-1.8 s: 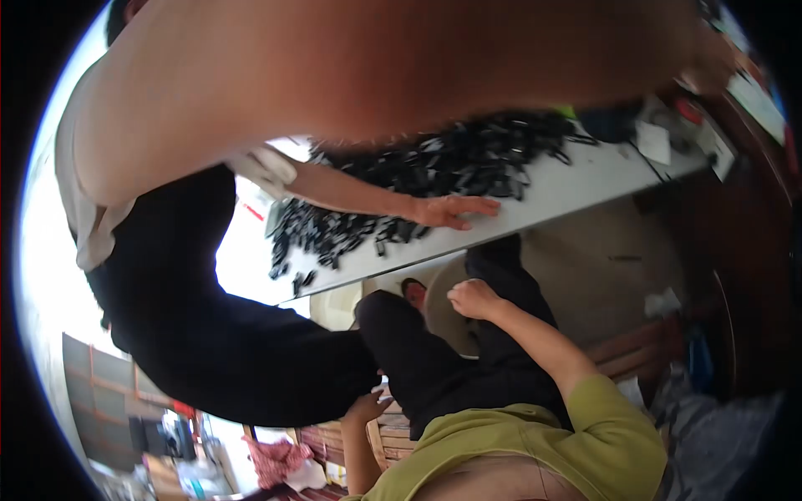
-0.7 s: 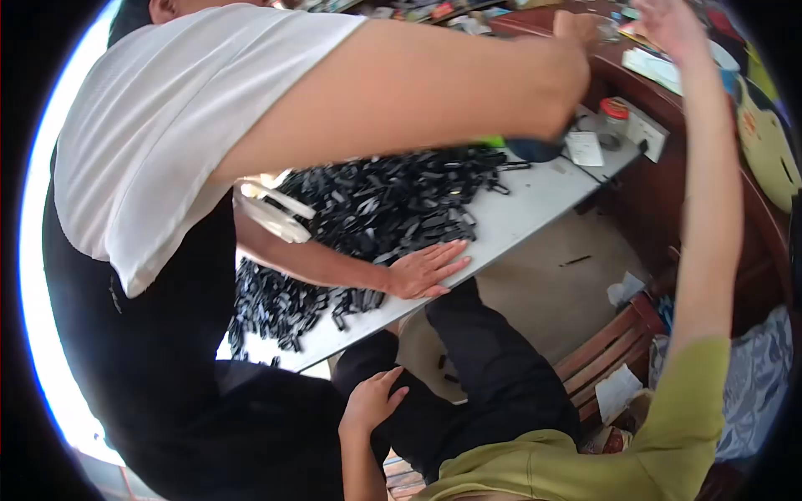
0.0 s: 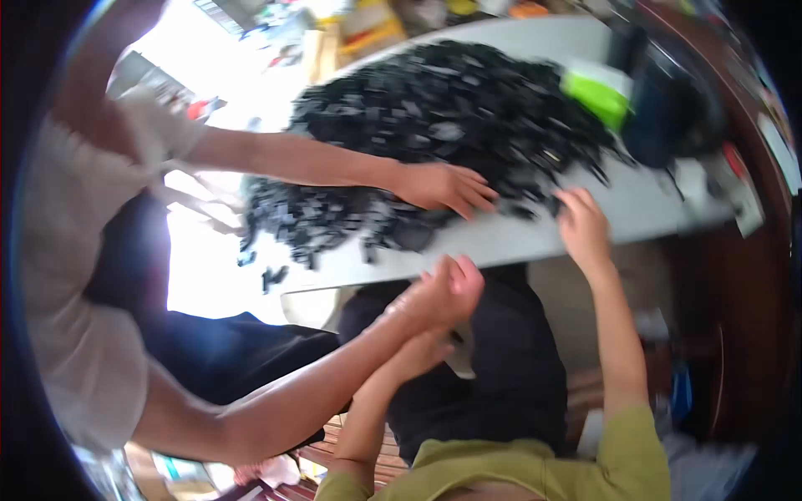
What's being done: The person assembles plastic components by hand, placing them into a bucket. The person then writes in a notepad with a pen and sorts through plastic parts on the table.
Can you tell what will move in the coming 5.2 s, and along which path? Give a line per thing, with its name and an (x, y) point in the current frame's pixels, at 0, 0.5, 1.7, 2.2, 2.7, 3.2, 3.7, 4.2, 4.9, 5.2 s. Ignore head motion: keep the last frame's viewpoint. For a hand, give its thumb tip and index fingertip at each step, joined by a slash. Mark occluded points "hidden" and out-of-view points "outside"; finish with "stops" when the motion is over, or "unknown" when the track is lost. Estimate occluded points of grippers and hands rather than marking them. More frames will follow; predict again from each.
black plastic clip: hidden (560, 205) (597, 197) (568, 185) (502, 248) (411, 324) (408, 327) (399, 340) (404, 339) (407, 364)
left hand: (457, 349)/(461, 323) (466, 325)/(468, 308) (427, 353)/(425, 348) (444, 356)/(440, 347) (452, 350)/(468, 355) (409, 329)/(414, 315) (408, 334)/(405, 319) (401, 339)/(391, 332) (404, 346)/(401, 335) (415, 376)/(415, 351)
right hand: (569, 212)/(560, 193) (558, 206)/(558, 185) (582, 193)/(588, 187) (571, 198)/(578, 190) (461, 367)/(464, 354) (443, 309)/(440, 313) (410, 314)/(418, 329) (410, 326)/(401, 339) (411, 331)/(411, 337) (412, 362)/(406, 346)

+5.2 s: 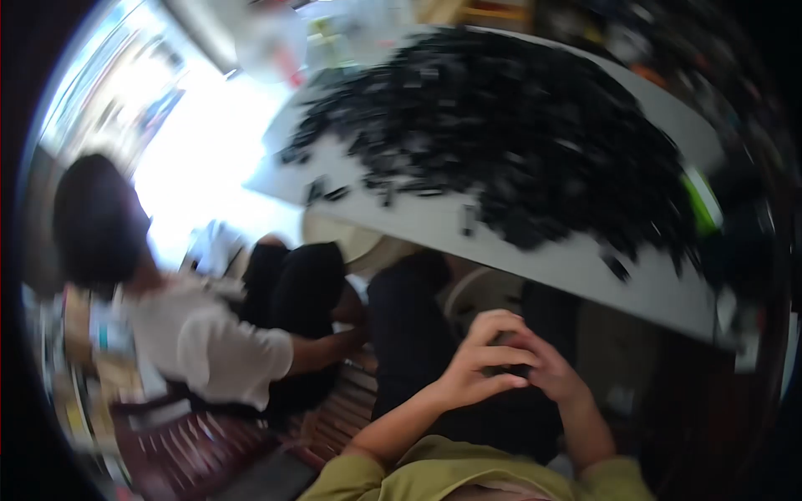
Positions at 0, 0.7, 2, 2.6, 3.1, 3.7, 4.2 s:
black plastic clip: (514, 369) (550, 396) hidden hidden hidden hidden hidden
black plastic clip: (617, 267) (617, 267) hidden (618, 268) (511, 364) (493, 340) (484, 357)
left hand: (524, 386)/(533, 361) (549, 417)/(567, 395) (569, 463)/(627, 488) (499, 385)/(539, 361) (510, 373)/(518, 350) (492, 352)/(493, 328) (470, 381)/(465, 363)
right hand: (529, 371)/(507, 347) (548, 412)/(543, 412) (613, 247)/(604, 241) (622, 271)/(628, 261) (532, 351)/(515, 349) (513, 341)/(507, 340) (488, 356)/(491, 359)

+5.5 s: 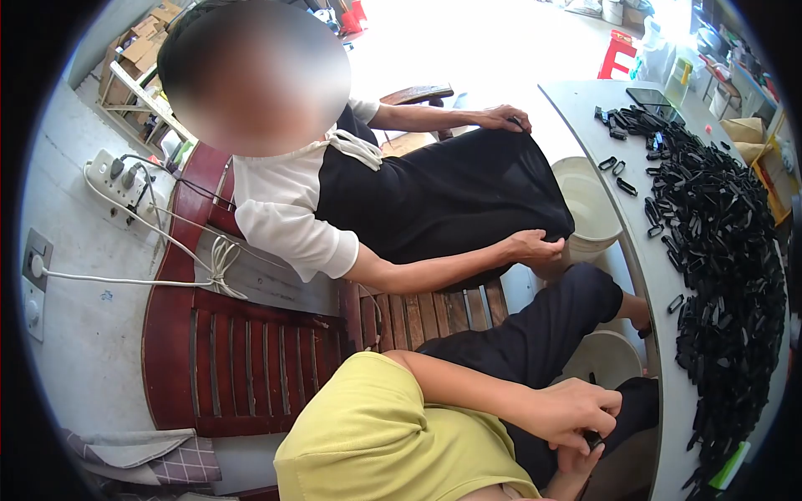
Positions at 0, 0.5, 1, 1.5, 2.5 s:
black plastic clip: (591, 440) (585, 415) (554, 392) (582, 372) (727, 312)
flat black plastic insert: hidden hidden hidden (726, 314) (728, 407)
left hand: (581, 449)/(594, 432) (588, 421)/(593, 409) (573, 401)/(559, 400) (595, 392)/(584, 384) (732, 337)/(732, 323)
right hand: (603, 446)/(586, 418) (606, 427)/(567, 426) (676, 357)/(686, 355) (723, 308)/(721, 315) (738, 412)/(728, 416)

